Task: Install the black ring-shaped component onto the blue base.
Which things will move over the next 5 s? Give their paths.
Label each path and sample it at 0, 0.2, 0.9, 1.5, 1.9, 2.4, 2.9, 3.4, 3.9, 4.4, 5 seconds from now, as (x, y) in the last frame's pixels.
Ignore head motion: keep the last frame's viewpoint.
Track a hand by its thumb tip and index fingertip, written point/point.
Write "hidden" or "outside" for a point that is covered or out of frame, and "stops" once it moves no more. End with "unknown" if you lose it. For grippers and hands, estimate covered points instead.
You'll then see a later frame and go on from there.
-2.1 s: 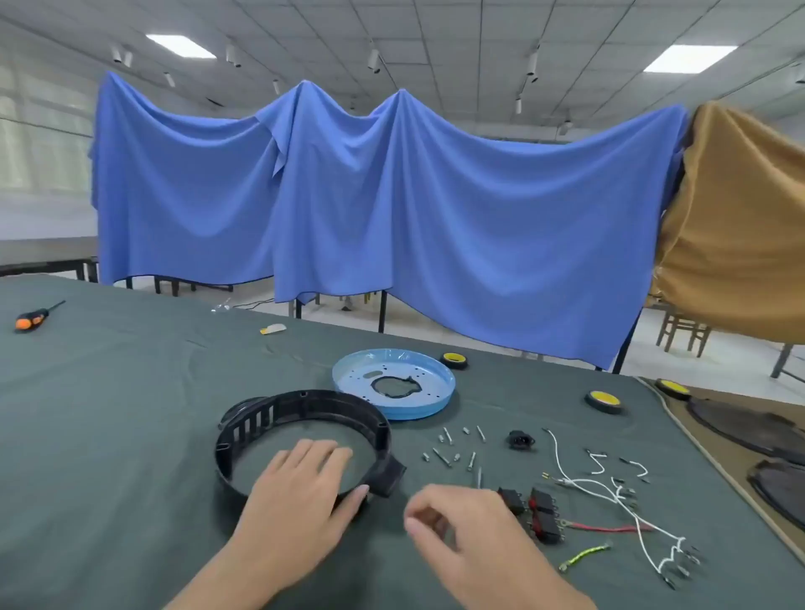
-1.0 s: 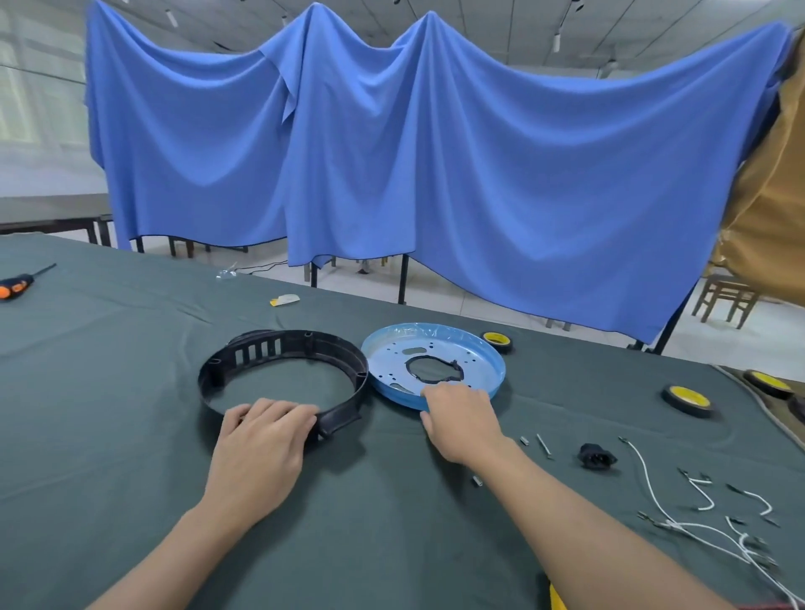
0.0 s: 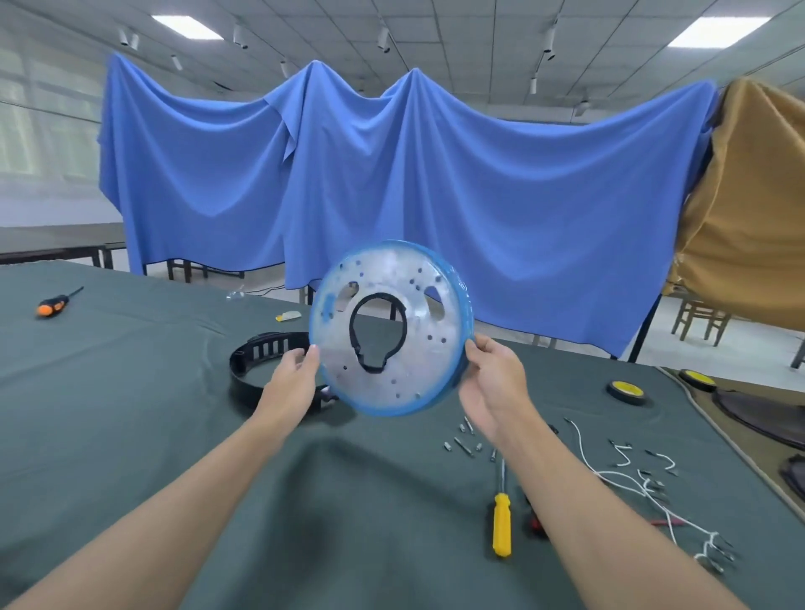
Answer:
black plastic ring: (277, 367) (277, 367) (277, 367) (277, 367) (291, 369) (292, 366) (281, 324) (318, 338) (348, 319) (342, 332) (358, 398)
round blue base: (390, 330) (374, 362) (341, 499) (351, 483) (363, 458) stops
left hand: (313, 346)/(314, 351) (289, 346)/(308, 356) (267, 416)/(244, 434) (269, 440)/(271, 458) (283, 388)/(279, 387) (288, 399)/(279, 386) (301, 370)/(292, 360) (343, 379)/(331, 365) (382, 397)/(364, 382) (260, 312)/(281, 335) (293, 379)/(291, 375)
right hand: (463, 344)/(448, 337) (463, 378)/(440, 367) (418, 447)/(421, 468) (428, 431)/(438, 442) (413, 396)/(401, 405) (367, 387)/(363, 400) (360, 367)/(357, 371) (394, 337)/(383, 354) (414, 309)/(427, 326) (403, 358)/(413, 370) (430, 415)/(418, 422)

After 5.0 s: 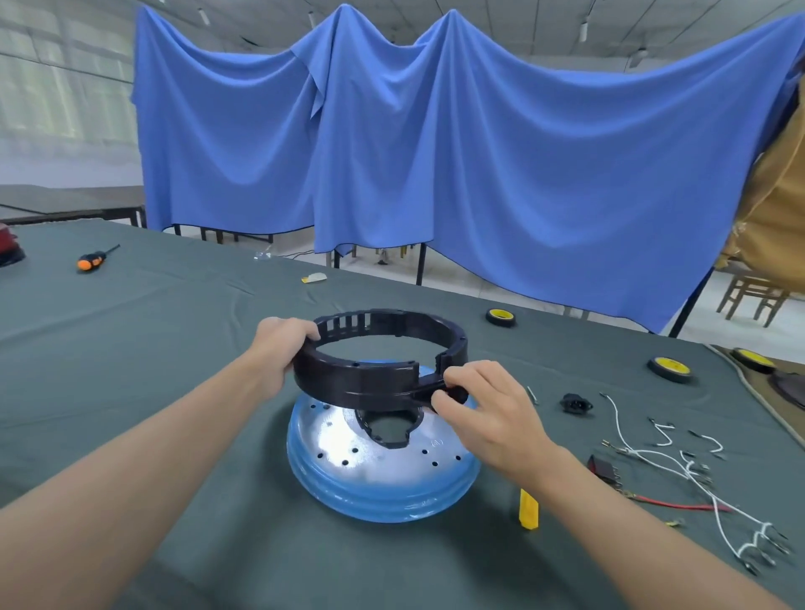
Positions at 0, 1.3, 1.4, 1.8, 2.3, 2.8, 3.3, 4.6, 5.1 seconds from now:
black plastic ring: (381, 360) (389, 410) (389, 408) (390, 389) (393, 379) (389, 379) (390, 379) (394, 382) (389, 388)
left hand: (316, 339)/(314, 335) (318, 365)/(311, 384) (329, 363)/(315, 378) (336, 345)/(338, 353) (314, 340)/(323, 358) (323, 322)/(338, 356) (324, 326)/(345, 348) (329, 317)/(328, 339) (333, 319)/(328, 346)
right hand: (457, 382)/(445, 388) (456, 363)/(458, 361) (456, 362)/(453, 368) (449, 353)/(451, 360) (459, 332)/(460, 333) (462, 347)/(469, 353) (459, 336)/(455, 346) (470, 356)/(479, 375) (467, 367)/(468, 376)

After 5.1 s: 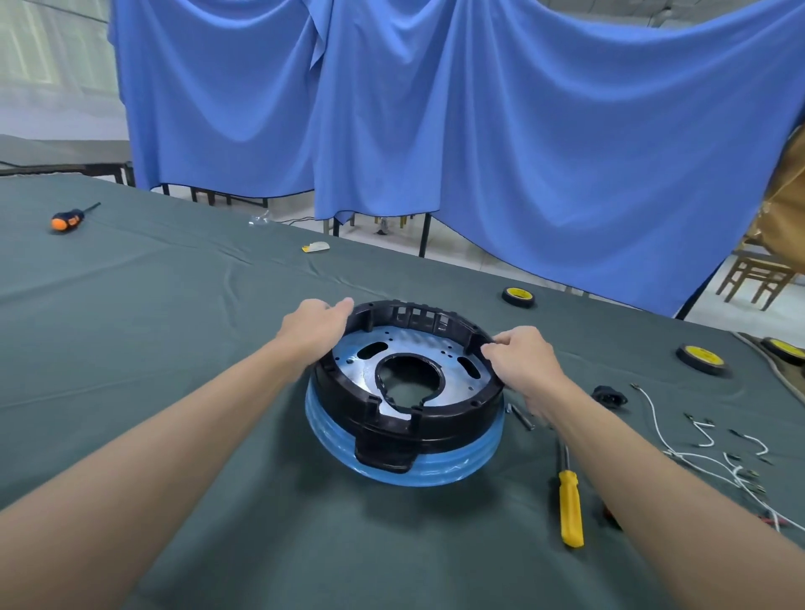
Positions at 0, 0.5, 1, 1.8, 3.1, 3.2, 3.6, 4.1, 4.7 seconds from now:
small metal screw: hidden hidden hidden hidden hidden hidden hidden (504, 354) (483, 354)
left hand: (345, 297)/(337, 327) (342, 312)/(347, 326) (338, 312)/(338, 331) (352, 320)/(335, 339) (475, 359)/(479, 361) (477, 361)/(488, 342) (474, 361)/(487, 357) (476, 364)/(488, 356) (479, 366)/(482, 348)
right hand: (495, 355)/(497, 365) (504, 347)/(495, 349) (505, 354)/(485, 354) (493, 333)/(515, 364) (501, 400)/(515, 410) (500, 396)/(526, 416) (508, 401)/(508, 407) (510, 354)/(497, 343) (487, 355)/(483, 352)

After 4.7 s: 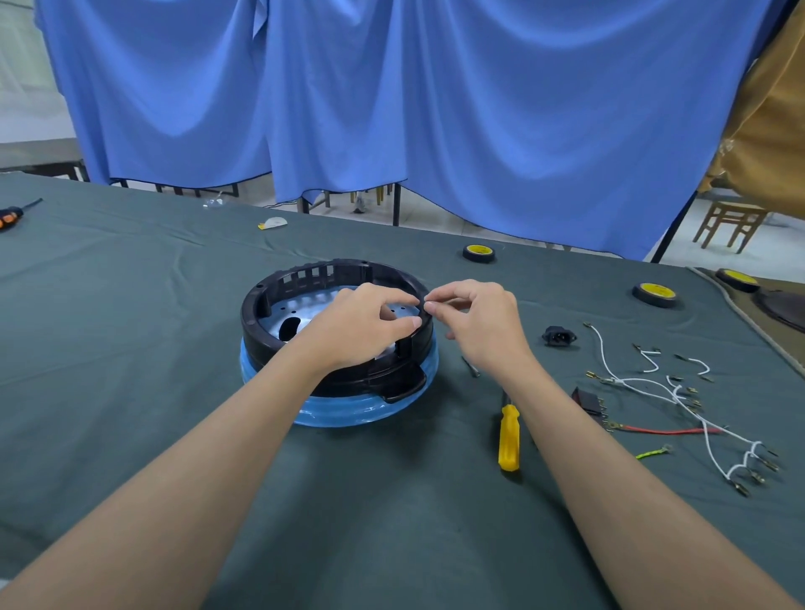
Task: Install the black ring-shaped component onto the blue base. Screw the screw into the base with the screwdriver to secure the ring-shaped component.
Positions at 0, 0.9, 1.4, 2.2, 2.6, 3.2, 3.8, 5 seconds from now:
black plastic ring: (337, 327) (338, 326) (340, 326) (357, 305) (359, 254) (366, 274) (346, 266) (225, 307)
round blue base: (338, 356) (346, 357) (350, 358) (371, 338) (385, 285) (395, 295) (425, 270) (328, 304)
left hand: (418, 314)/(423, 298) (420, 285)/(372, 297) (435, 302)/(396, 310) (437, 265)/(432, 283) (437, 213)/(430, 228) (412, 201)/(398, 197) (440, 257)/(392, 196) (263, 221)/(267, 237)
right hand: (428, 304)/(424, 301) (442, 307)/(439, 311) (448, 308)/(445, 312) (439, 294)/(431, 303) (439, 243)/(430, 243) (422, 245)/(421, 236) (448, 236)/(421, 231) (273, 222)/(258, 230)

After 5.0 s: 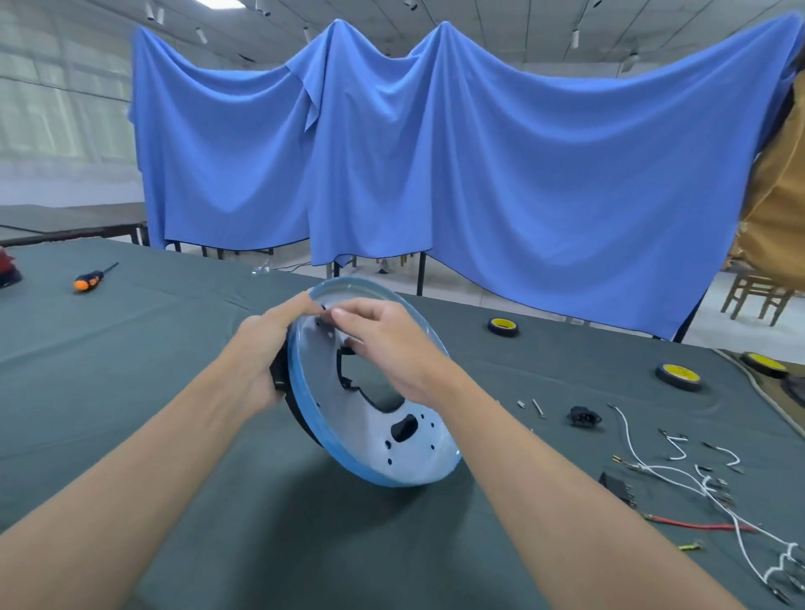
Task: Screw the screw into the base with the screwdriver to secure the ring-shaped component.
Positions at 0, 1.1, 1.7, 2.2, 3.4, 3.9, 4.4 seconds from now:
black plastic ring: (292, 384) (360, 421) (367, 421) (369, 414) (392, 406) (390, 404) (393, 418)
round blue base: (375, 382) (375, 401) (382, 404) (388, 399) (415, 404) (420, 398) (425, 384)
small metal screw: hidden (398, 444) (408, 448) (413, 441) (481, 436) (483, 435) hidden
small metal screw: hidden (493, 436) hidden hidden (360, 354) hidden hidden
left hand: (329, 312)/(330, 324) (309, 368)/(318, 373) (312, 372)/(319, 380) (320, 367)/(320, 381) (345, 347)/(354, 378) (338, 338)/(351, 379) (342, 359)/(350, 379)
right hand: (337, 313)/(322, 317) (498, 442)/(503, 438) (495, 369)/(471, 356) (493, 358)/(469, 357) (364, 340)/(360, 349) (359, 336)/(354, 340) (358, 321)/(352, 324)

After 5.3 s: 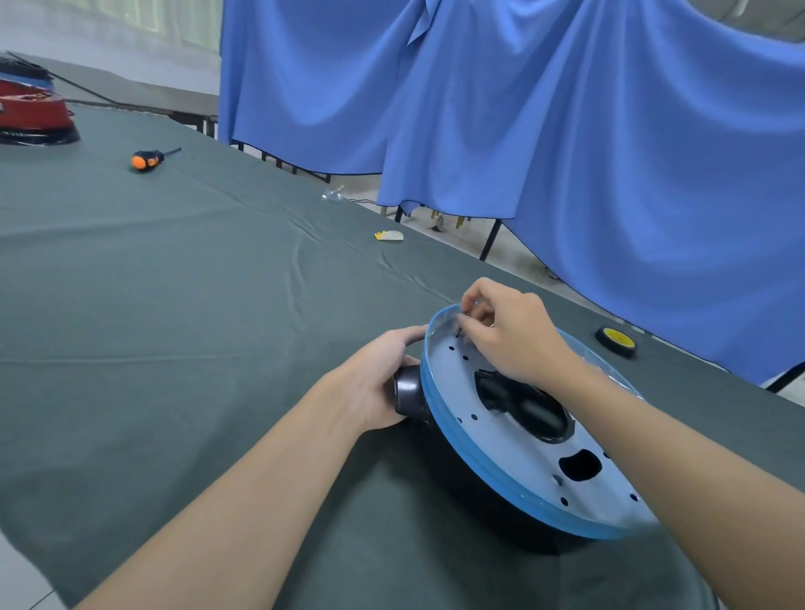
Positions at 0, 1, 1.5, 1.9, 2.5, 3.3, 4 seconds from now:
black plastic ring: (503, 434) (506, 435) (501, 433) (503, 435) (519, 457) (581, 559) (590, 527)
round blue base: (537, 419) (537, 419) (531, 416) (532, 417) (547, 425) (611, 507) (635, 501)
small metal screw: (458, 332) (455, 331) (454, 330) (452, 331) hidden hidden (488, 437)
left hand: (449, 336)/(451, 375) (448, 331)/(454, 371) (442, 334)/(446, 366) (444, 335)/(450, 364) (453, 313)/(474, 380) (480, 403)/(480, 472) (470, 448)/(479, 478)
right hand: (464, 315)/(464, 313) (457, 329)/(452, 338) (457, 314)/(451, 316) (459, 312)/(449, 312) (472, 354)/(461, 366) (479, 394)/(535, 441) (518, 429)/(569, 434)

